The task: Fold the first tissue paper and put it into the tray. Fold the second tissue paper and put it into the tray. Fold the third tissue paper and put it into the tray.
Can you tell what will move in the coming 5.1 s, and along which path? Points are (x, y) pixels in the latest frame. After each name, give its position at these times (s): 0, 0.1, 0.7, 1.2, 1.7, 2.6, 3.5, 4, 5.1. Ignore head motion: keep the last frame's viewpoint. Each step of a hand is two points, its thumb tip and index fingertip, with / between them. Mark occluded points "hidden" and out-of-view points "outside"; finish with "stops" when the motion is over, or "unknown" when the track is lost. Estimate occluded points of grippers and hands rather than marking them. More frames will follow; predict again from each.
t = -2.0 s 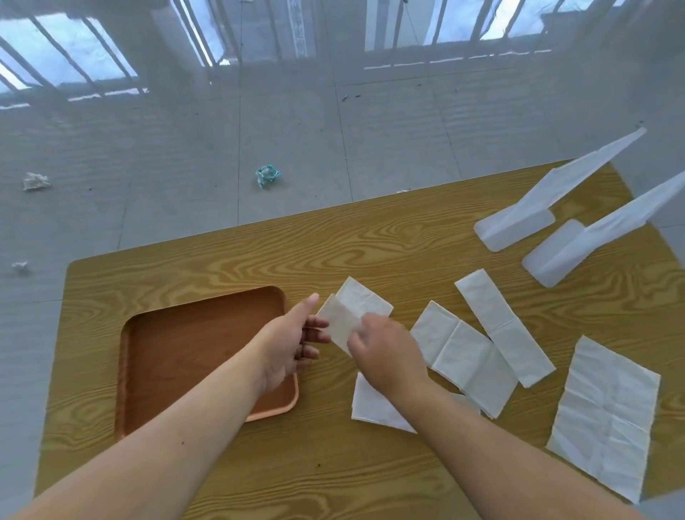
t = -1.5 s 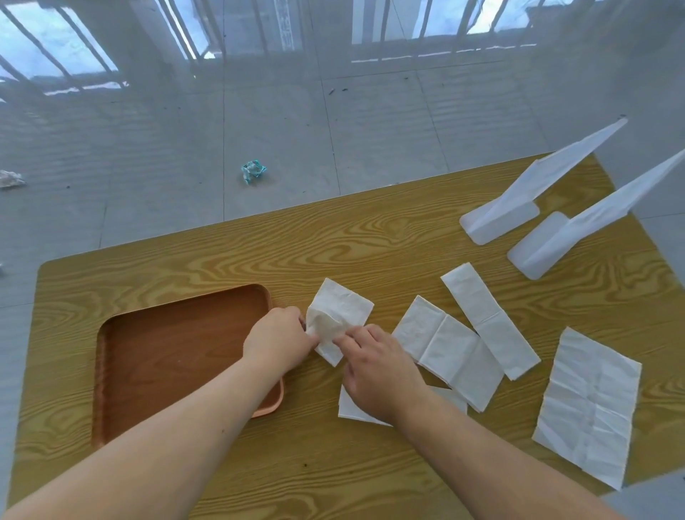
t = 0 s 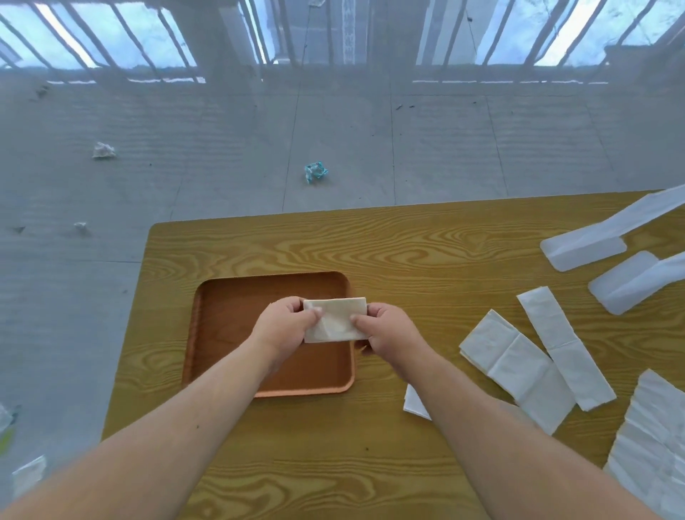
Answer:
white tissue paper: (335, 319) (310, 327) (284, 334) (267, 331) (267, 331) (267, 331) (267, 331) hidden hidden
white tissue paper: (420, 405) (420, 405) (420, 405) (463, 408) (406, 385) (440, 386) (342, 334) (285, 332) (267, 330)
white tissue paper: (519, 369) (519, 369) (519, 369) (519, 369) (519, 369) (519, 369) (519, 369) (519, 369) (434, 361)
left hand: (319, 312)/(322, 316) (291, 318)/(289, 328) (261, 322)/(246, 322) (411, 394)/(402, 360) (396, 373)/(386, 365) (461, 346)/(434, 353) (325, 334)/(329, 334) (257, 327)/(245, 340) (415, 356)/(384, 331)
right hand: (354, 322)/(346, 324) (329, 330)/(327, 337) (304, 331)/(314, 346) (460, 444)/(464, 415) (450, 421)/(441, 384) (506, 413)/(502, 388) (355, 345)/(349, 347) (298, 337)/(306, 348) (425, 399)/(424, 358)

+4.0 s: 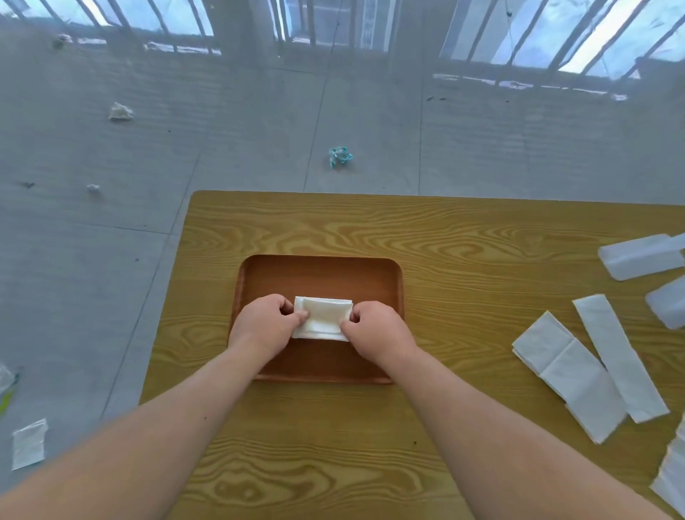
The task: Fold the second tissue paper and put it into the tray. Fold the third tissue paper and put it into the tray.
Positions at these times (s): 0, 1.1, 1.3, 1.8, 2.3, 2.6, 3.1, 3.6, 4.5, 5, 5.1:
white tissue paper: (323, 316) (304, 313) (304, 313) (304, 313) (304, 313) (304, 313) (304, 313) (304, 313) (304, 313) hidden hidden
white tissue paper: (570, 374) (483, 360) (480, 360) (497, 361) (486, 362) (500, 367) (505, 378) (474, 390) (339, 319) (325, 318) (324, 318)
left hand: (304, 308)/(291, 321) (470, 353)/(435, 324) (452, 349)/(440, 338) (519, 335)/(501, 330) (464, 341)/(467, 339) (530, 356)/(500, 352) (489, 366)/(495, 367) (483, 382)/(460, 351) (316, 313)/(312, 329) (304, 313)/(290, 328) (305, 313)/(290, 326)
right hand: (348, 323)/(356, 335) (481, 398)/(479, 355) (502, 396)/(499, 360) (526, 394)/(522, 363) (527, 399)/(514, 369) (554, 400)/(544, 378) (531, 380)/(553, 346) (503, 383)/(516, 392) (362, 326)/(365, 340) (347, 314)/(359, 329) (347, 314)/(361, 331)

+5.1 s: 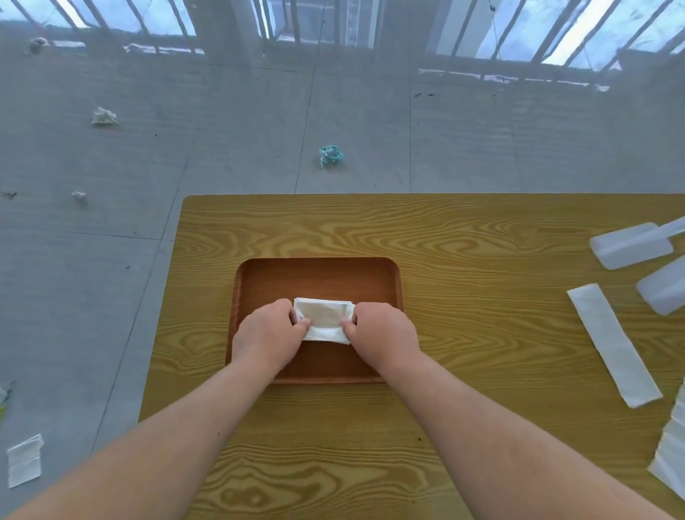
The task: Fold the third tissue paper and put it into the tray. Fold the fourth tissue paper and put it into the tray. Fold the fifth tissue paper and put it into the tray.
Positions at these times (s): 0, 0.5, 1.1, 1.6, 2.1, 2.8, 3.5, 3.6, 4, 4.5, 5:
white tissue paper: (613, 344) (613, 344) (474, 339) (486, 340) (491, 354) (438, 323) (323, 318) (323, 319) (308, 317) stops
white tissue paper: (671, 450) (671, 450) (671, 450) (671, 450) (671, 450) (671, 450) (671, 450) (671, 450) (671, 450) (630, 399) (473, 335)
left hand: (304, 315)/(289, 329) (417, 327)/(403, 328) (473, 338)/(439, 299) (495, 327)/(483, 315) (497, 350)/(480, 335) (430, 307)/(429, 319) (301, 310)/(291, 326) (301, 311)/(291, 326) (382, 323)/(370, 330) (545, 384)/(535, 375) (472, 303)/(463, 314)
right hand: (347, 315)/(361, 331) (531, 344)/(560, 323) (497, 388)/(492, 347) (518, 381)/(506, 347) (544, 380)/(536, 380) (465, 326)/(459, 330) (348, 311)/(360, 326) (347, 311)/(358, 324) (452, 331)/(455, 338) (614, 415)/(646, 402) (544, 387)/(532, 352)

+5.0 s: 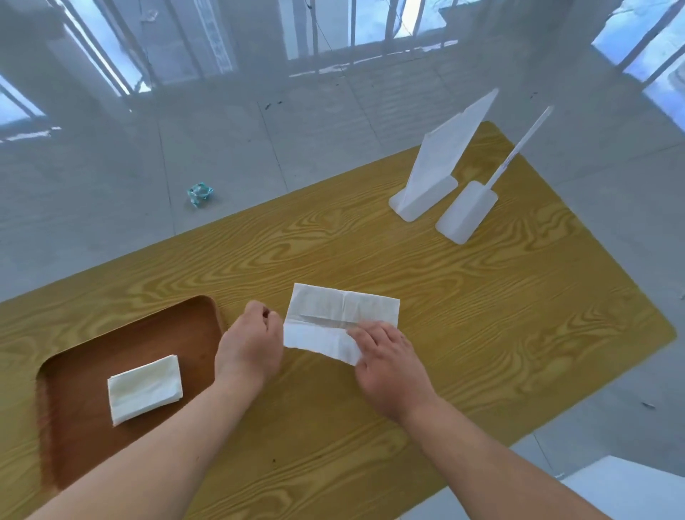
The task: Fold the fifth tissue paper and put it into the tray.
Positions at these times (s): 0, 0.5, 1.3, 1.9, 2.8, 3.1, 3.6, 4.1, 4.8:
white tissue paper: (341, 323) (339, 334) (326, 369) (332, 341) (350, 364) (341, 376) (332, 343) (316, 352) (322, 329)
left hand: (271, 311)/(272, 324) (315, 313)/(307, 276) (306, 359)/(289, 335) (305, 321)/(296, 320) (332, 353)/(345, 329) (316, 363)/(337, 348) (272, 333)/(295, 325) (310, 349)/(318, 331) (295, 327)/(294, 326)
right hand: (365, 358)/(352, 329) (371, 313)/(378, 292) (359, 394)/(358, 385) (356, 370)/(349, 345) (363, 355)/(371, 343) (362, 346)/(365, 338) (362, 347)/(354, 338) (342, 345)/(336, 328) (337, 324)/(330, 335)

